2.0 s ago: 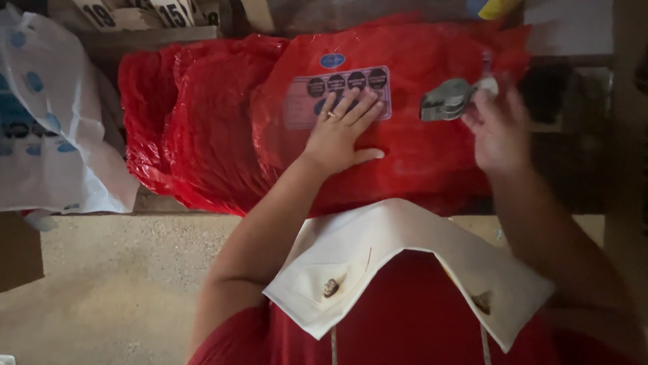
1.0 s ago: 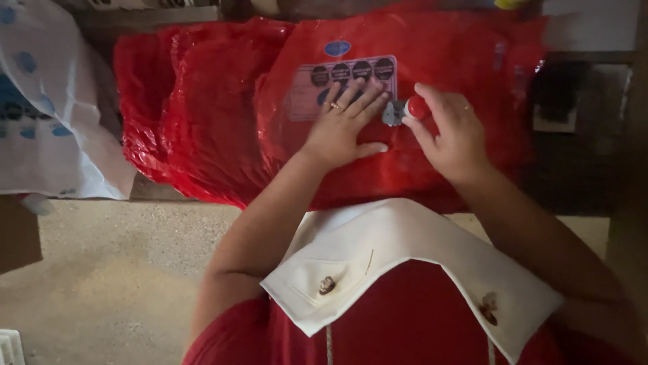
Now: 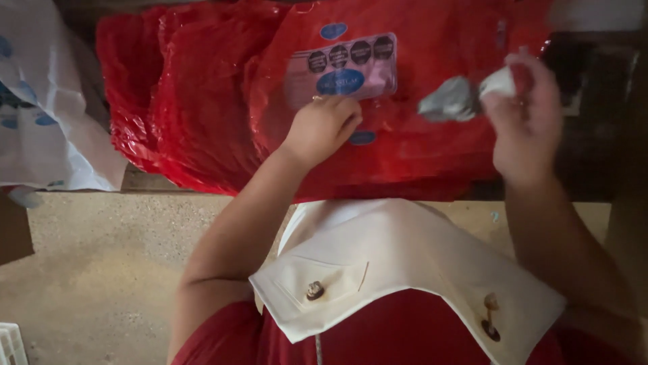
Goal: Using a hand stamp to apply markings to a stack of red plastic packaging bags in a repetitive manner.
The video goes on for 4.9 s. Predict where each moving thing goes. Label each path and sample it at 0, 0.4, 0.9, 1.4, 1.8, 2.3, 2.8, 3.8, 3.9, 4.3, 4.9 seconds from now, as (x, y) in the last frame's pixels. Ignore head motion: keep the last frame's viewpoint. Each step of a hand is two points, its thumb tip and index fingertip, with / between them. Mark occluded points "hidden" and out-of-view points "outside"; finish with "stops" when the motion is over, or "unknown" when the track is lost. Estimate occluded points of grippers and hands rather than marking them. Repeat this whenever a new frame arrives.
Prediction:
hand stamp with red knob: (474, 93) (415, 130) (523, 116) (623, 53) (600, 41) (590, 92) (482, 141) (482, 146) (482, 139) (494, 113) (424, 133)
left hand: (354, 118)/(353, 120) (357, 111)/(355, 109) (358, 165)/(372, 135) (354, 160)/(367, 143) (355, 165)/(367, 144) (361, 145)/(358, 143) (362, 154)/(372, 129) (370, 172)/(376, 146) (366, 169)/(373, 150) (360, 128)/(361, 125) (354, 122)/(365, 123)
right hand: (487, 99)/(507, 66) (414, 136)/(428, 106) (544, 124)/(573, 92) (640, 57)/outside (608, 49)/(641, 11) (603, 105)/outside (510, 132)/(510, 118) (516, 144)/(506, 124) (517, 136)/(507, 120) (526, 116)/(536, 97) (427, 140)/(441, 114)

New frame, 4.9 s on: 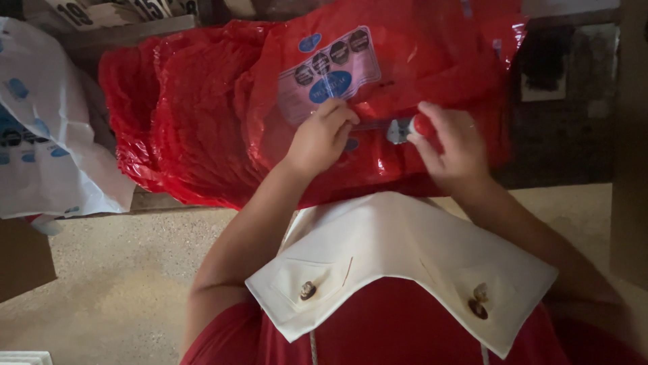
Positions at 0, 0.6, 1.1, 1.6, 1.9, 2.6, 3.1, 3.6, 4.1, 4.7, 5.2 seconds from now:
hand stamp with red knob: (409, 129) (482, 121) (476, 112) (442, 150) (410, 129) (426, 166) (439, 101) (408, 141) (480, 82) (406, 119) (618, 30)
left hand: (343, 125)/(353, 125) (347, 176)/(357, 148) (352, 156)/(349, 149) (349, 125)/(342, 122) (354, 158)/(350, 148) (353, 130)/(350, 125) (349, 163)/(351, 151) (349, 136)/(344, 132) (355, 155)/(349, 151) (356, 168)/(357, 153) (354, 150)/(351, 146)
right hand: (412, 136)/(423, 108) (516, 116)/(522, 96) (511, 102)/(501, 94) (455, 153)/(471, 120) (409, 134)/(419, 106) (428, 170)/(441, 143) (450, 102)/(461, 64) (412, 149)/(420, 131) (499, 81)/(519, 47) (403, 128)/(410, 98) (635, 30)/outside

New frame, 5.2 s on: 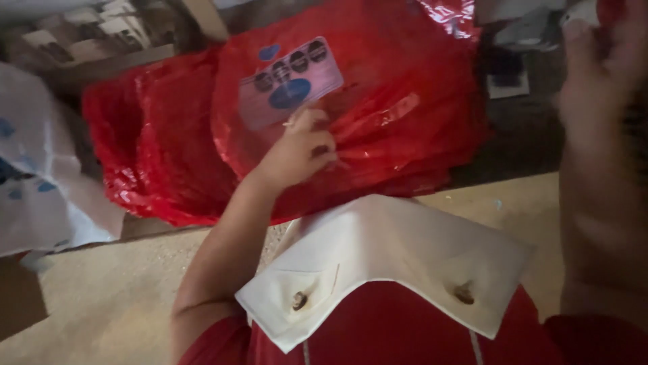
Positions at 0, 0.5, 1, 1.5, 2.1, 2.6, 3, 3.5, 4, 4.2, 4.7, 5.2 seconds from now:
hand stamp with red knob: (555, 26) (529, 31) (470, 80) (376, 127) (454, 133) (370, 127) (444, 114) (391, 150) (408, 91) (424, 115) (370, 131) (549, 27)
left hand: (334, 157)/(330, 154) (318, 133)/(315, 131) (329, 137)/(330, 133) (327, 168)/(330, 134) (321, 155)/(316, 149) (314, 170)/(327, 161) (328, 180)/(323, 160) (320, 138)/(317, 134) (332, 167)/(330, 154) (331, 145)/(327, 140) (329, 165)/(332, 159) (325, 188)/(332, 155)
right hand: (570, 25)/outside (534, 37)/(555, 1) (499, 73)/(518, 35) (379, 132)/(383, 102) (468, 134)/(487, 104) (375, 133)/(376, 107) (464, 115)/(478, 80) (394, 159)/(403, 129) (421, 83)/(432, 50) (438, 106)/(449, 71) (373, 135)/(376, 105) (559, 30)/outside

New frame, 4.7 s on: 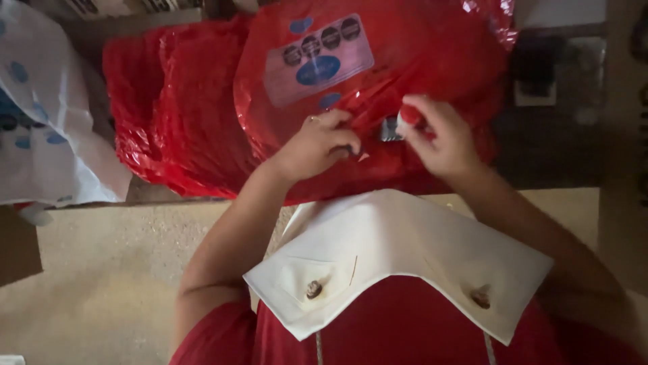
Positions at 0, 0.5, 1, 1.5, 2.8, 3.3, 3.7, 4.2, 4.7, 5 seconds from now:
hand stamp with red knob: (400, 123) (601, 37) (571, 33) (549, 71) (493, 125) (436, 107) (426, 90) (454, 143) (408, 123) (470, 111)
left hand: (352, 153)/(356, 147) (344, 176)/(355, 144) (344, 178)/(351, 150) (348, 134)/(346, 131) (354, 154)/(352, 143) (363, 136)/(364, 137) (353, 172)/(362, 149) (356, 139)/(355, 138) (354, 166)/(362, 154) (359, 157)/(356, 147)
right hand: (402, 127)/(410, 97) (610, 42)/outside (579, 41)/(609, 1) (576, 69)/(610, 39) (518, 130)/(536, 101) (466, 87)/(447, 78) (461, 70)/(446, 81) (472, 143)/(483, 112) (412, 118)/(423, 87) (486, 108)/(506, 75)

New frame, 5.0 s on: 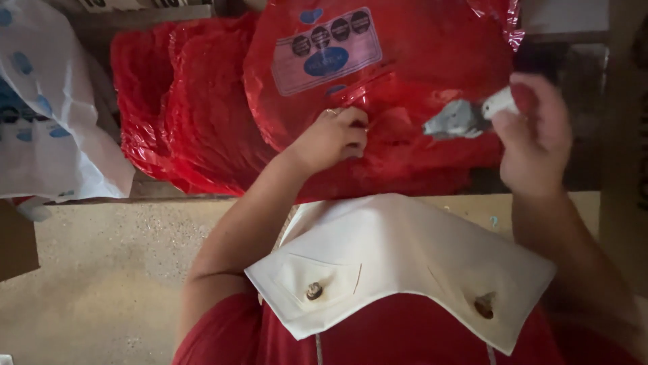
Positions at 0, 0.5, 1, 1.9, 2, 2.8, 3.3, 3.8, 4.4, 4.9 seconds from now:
hand stamp with red knob: (476, 114) (405, 142) (470, 125) (442, 134) (413, 139) (596, 61) (569, 48) (513, 98) (404, 122) (395, 140)
left hand: (362, 157)/(359, 148) (362, 165)/(365, 152) (359, 139)/(359, 138) (357, 134)/(357, 131) (352, 118)/(351, 117) (352, 168)/(358, 149) (356, 150)/(352, 149) (346, 114)/(353, 102) (338, 167)/(348, 144) (341, 123)/(339, 117)
right hand: (492, 111)/(512, 79) (402, 146)/(410, 124) (490, 123)/(499, 90) (450, 132)/(465, 99) (416, 148)/(425, 122) (619, 66)/outside (578, 55)/(609, 16) (544, 94)/(574, 65) (413, 123)/(422, 95) (399, 150)/(411, 124)

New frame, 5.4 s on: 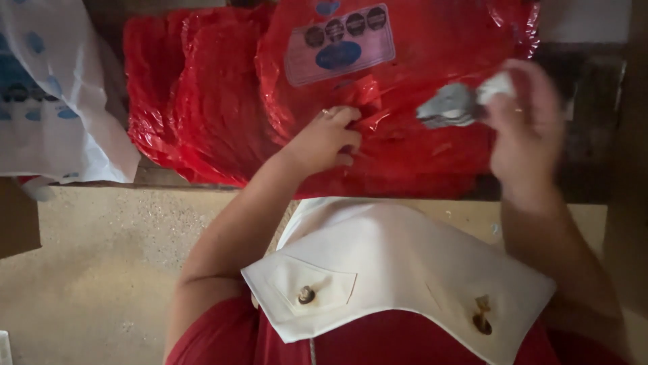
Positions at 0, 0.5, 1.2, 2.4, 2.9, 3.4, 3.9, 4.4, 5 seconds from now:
hand stamp with red knob: (466, 101) (402, 141) (472, 114) (604, 63) (590, 56) (509, 101) (410, 155) (403, 120) (411, 157)
left hand: (350, 164)/(351, 152) (345, 117)/(342, 118) (348, 138)/(346, 137) (338, 121)/(347, 126) (335, 169)/(350, 133) (336, 168)/(342, 145) (339, 118)/(335, 114) (337, 146)/(339, 138) (342, 134)/(340, 131)
right hand: (491, 101)/(505, 71) (405, 149)/(416, 127) (494, 113)/(509, 81) (615, 67)/outside (599, 63)/(635, 31) (541, 98)/(569, 66) (413, 161)/(427, 133) (416, 120)/(426, 92) (423, 160)/(438, 132)

